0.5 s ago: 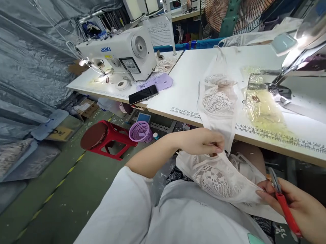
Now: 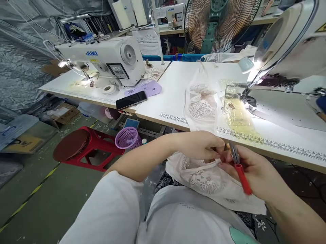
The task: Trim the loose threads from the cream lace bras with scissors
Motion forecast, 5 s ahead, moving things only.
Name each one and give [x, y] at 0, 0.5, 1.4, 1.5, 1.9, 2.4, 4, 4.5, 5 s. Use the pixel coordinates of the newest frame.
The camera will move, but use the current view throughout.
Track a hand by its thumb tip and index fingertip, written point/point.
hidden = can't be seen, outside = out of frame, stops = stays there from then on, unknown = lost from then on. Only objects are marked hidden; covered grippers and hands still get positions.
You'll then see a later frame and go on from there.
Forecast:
red and yellow handled scissors: [238, 166] [253, 161] [260, 148] [260, 147] [251, 178] [248, 176] [255, 185] [257, 203] [251, 198]
cream lace bra: [211, 182] [224, 182] [225, 179] [224, 178] [220, 174] [218, 175] [208, 169] [203, 176] [209, 191]
left hand: [217, 156]/[218, 160] [226, 164]/[222, 162] [236, 158]/[231, 162] [237, 158]/[229, 162] [232, 156]/[225, 159] [233, 157]/[224, 158] [195, 142]/[189, 143] [183, 152]/[179, 152] [186, 177]/[187, 175]
right hand: [218, 162]/[227, 165] [226, 163]/[238, 165] unknown

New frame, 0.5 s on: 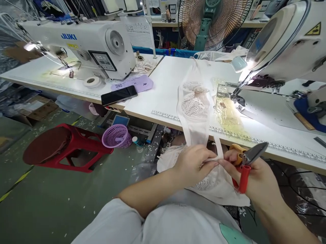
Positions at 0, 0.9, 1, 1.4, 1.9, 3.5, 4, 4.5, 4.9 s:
red and yellow handled scissors: [244, 161] [250, 148] [251, 147] [241, 177] [238, 175] [245, 184] [245, 200] [242, 197] [216, 200]
cream lace bra: [216, 183] [218, 180] [217, 179] [213, 175] [211, 176] [201, 171] [196, 177] [202, 196] [190, 204]
left hand: [218, 165]/[214, 163] [229, 159]/[223, 163] [229, 159]/[222, 162] [224, 156]/[217, 159] [225, 158]/[216, 159] [189, 144]/[182, 145] [176, 154]/[171, 154] [179, 185]/[181, 183] [188, 183]/[184, 184]

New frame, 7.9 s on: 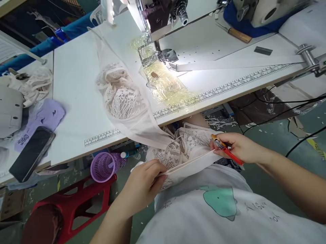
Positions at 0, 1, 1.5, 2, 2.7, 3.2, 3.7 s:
red and yellow handled scissors: [223, 147] [211, 139] [220, 141] [221, 151] [220, 144] [218, 149] [214, 152]
cream lace bra: [183, 171] [173, 166] [172, 165] [187, 172] [199, 166] [197, 167] [193, 167]
left hand: [163, 173]/[165, 178] [163, 156]/[165, 156] [161, 155]/[163, 154] [203, 157]/[200, 159] [205, 150]/[202, 152] [198, 152]/[192, 155] [191, 149]/[188, 152]
right hand: [212, 153]/[217, 152] [201, 146]/[204, 141] [203, 144]/[209, 142] [209, 151]/[210, 152] [203, 151]/[208, 147] [211, 160]/[224, 150] [210, 161]/[224, 156]

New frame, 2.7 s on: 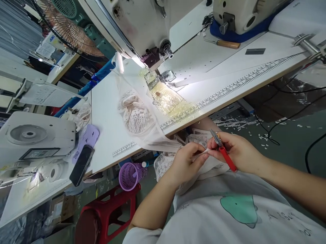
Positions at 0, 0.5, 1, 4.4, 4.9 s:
red and yellow handled scissors: [222, 148] [224, 152] [222, 156] [218, 141] [206, 172]
cream lace bra: [204, 169] [199, 170] [196, 170] hidden hidden
cream lace bra: [140, 123] [140, 123] [140, 123] [183, 164] [187, 192]
left hand: [208, 154]/[207, 156] [198, 156]/[196, 159] [193, 154]/[191, 157] unknown
right hand: [205, 154]/[212, 151] [219, 164]/[231, 153] [219, 165]/[233, 159] [201, 154]/[207, 144] [193, 184]/[197, 180]

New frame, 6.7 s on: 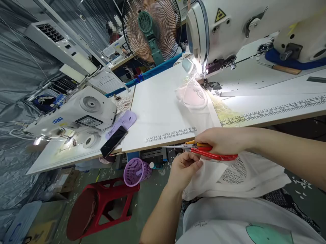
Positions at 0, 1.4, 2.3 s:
red and yellow handled scissors: [196, 148] [193, 152] [222, 172]
cream lace bra: [227, 173] [231, 171] [205, 177]
left hand: [205, 162]/[198, 164] [208, 161]/[205, 160] [198, 159]/[194, 163]
right hand: [209, 155]/[210, 153] [204, 157]/[208, 154] [221, 186]/[234, 184]

